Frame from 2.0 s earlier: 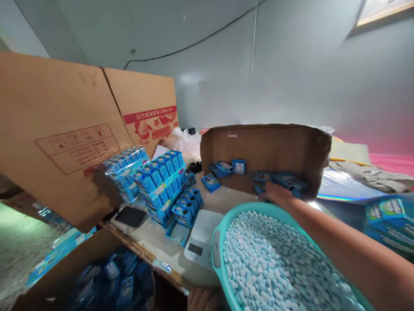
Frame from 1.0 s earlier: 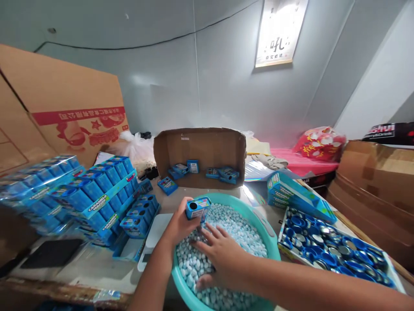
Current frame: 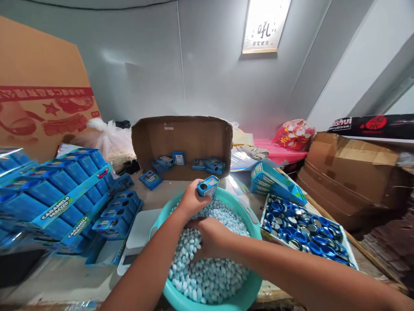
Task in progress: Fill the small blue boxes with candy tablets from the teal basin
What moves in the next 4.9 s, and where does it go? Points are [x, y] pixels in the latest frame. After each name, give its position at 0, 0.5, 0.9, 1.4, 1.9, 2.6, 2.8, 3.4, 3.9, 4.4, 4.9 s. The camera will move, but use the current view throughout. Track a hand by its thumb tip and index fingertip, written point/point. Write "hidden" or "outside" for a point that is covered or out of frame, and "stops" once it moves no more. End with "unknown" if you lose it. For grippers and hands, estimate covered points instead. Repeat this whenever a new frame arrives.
small blue candy box: [208, 187] [209, 193] [212, 195] [209, 200] [209, 208] [206, 209] [205, 208] [205, 208] [204, 208] [205, 204] [208, 199]
left hand: [211, 197]/[210, 185] [214, 198]/[212, 184] [214, 202]/[216, 189] [211, 207]/[213, 205] [212, 211]/[215, 199] [214, 208]/[217, 200] [215, 203]/[217, 198] [212, 201]/[216, 197] [212, 206]/[213, 195] [210, 204]/[219, 195] [210, 204]/[208, 203]
right hand: [192, 265]/[182, 228] [204, 233]/[199, 224] [207, 200]/[213, 195] [204, 175]/[211, 175] [204, 177]/[210, 177] [212, 173]/[208, 180] [213, 171]/[208, 182] [219, 165]/[202, 174] [214, 173]/[200, 172] [212, 194]/[210, 194] [221, 191]/[220, 192]

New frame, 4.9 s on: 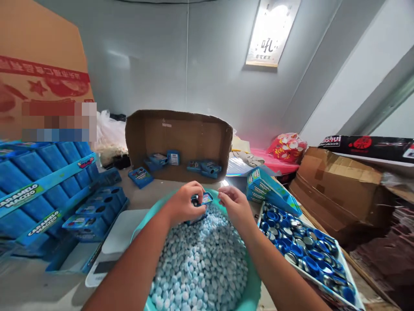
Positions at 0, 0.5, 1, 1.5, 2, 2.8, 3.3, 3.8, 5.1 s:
small blue candy box: [201, 204] [196, 209] stops
left hand: [204, 209]/[201, 207] [205, 207]/[206, 195] [207, 207]/[201, 204] [191, 199]/[195, 191] [201, 200]/[199, 193] [202, 188]/[200, 192] [190, 177]/[199, 191] unknown
right hand: [217, 195]/[215, 196] [205, 216]/[207, 215] [197, 251]/[206, 235] [208, 246]/[207, 237] [203, 262]/[202, 236] [201, 227]/[203, 233] [199, 170]/[197, 176] [200, 175]/[199, 179] [203, 169]/[199, 192]

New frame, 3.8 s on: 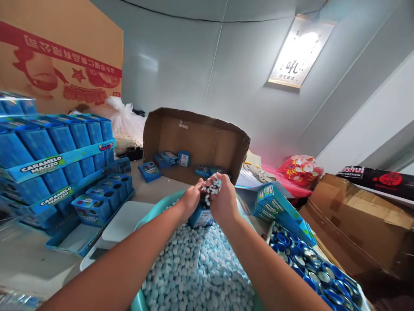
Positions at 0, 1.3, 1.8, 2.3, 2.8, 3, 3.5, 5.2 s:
right hand: [216, 175]/[214, 179] [223, 168]/[214, 192] [229, 168]/[212, 192] [220, 174]/[213, 190] [211, 188]/[208, 191] [220, 209]/[218, 208] [207, 256]/[206, 266] [214, 180]/[211, 185]

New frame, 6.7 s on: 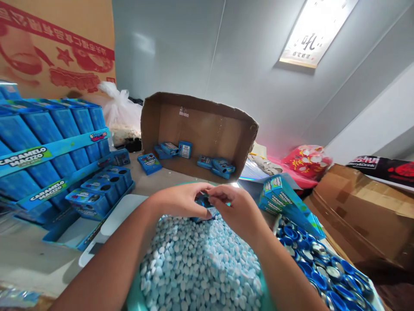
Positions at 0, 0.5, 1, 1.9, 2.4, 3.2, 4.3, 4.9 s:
small blue candy box: [203, 207] [205, 198] [110, 185] [128, 205] [128, 205] [124, 205] [119, 208] [120, 210]
left hand: [209, 216]/[221, 197] [211, 198]/[208, 167] [119, 189]/[100, 191] [21, 264]/[1, 255] [29, 262]/outside [126, 213]/[113, 188] [126, 213]/[115, 196] [32, 266]/[6, 269]
right hand: [211, 198]/[204, 198] [238, 211]/[233, 206] [214, 252]/[209, 237] [224, 239]/[220, 235] [196, 209]/[198, 210] [163, 178]/[158, 181] [175, 211]/[175, 210] [188, 223]/[185, 220]

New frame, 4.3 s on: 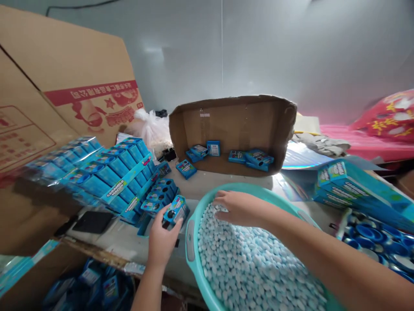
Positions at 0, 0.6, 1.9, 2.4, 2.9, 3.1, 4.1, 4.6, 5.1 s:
small blue candy box: [175, 213] [176, 214] [176, 214] [176, 214] [176, 214] [176, 214] [174, 214] [144, 229] [148, 222]
left hand: [180, 216]/[170, 204] [139, 250]/[128, 250] [137, 252]/[130, 250] [137, 254]/[131, 252] [137, 255]/[133, 250] [137, 254]/[132, 249] [171, 226]/[170, 218] [153, 222]/[144, 226] [158, 214]/[151, 217]
right hand: [217, 215]/[217, 214] [231, 223]/[228, 220] [177, 212]/[180, 215] [175, 208]/[169, 213] [220, 235]/[218, 237] [226, 226]/[225, 233] [224, 220]/[222, 222] unknown

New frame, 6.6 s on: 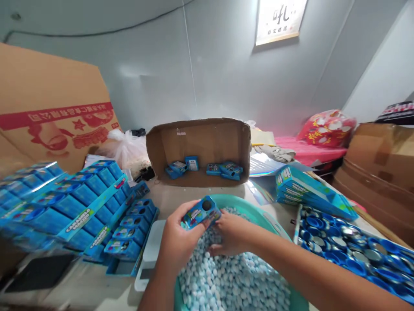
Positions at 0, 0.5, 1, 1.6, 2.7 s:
small blue candy box: [200, 215] [199, 213] [204, 217] [215, 224] [217, 228]
left hand: [208, 219]/[201, 203] [196, 215]/[189, 202] [207, 222]/[200, 209] [217, 233]/[212, 215] [221, 237]/[216, 217]
right hand: [210, 257]/[207, 226] [219, 291]/[210, 249] [217, 262]/[213, 253] [215, 194]/[217, 196] [223, 193]/[223, 204]

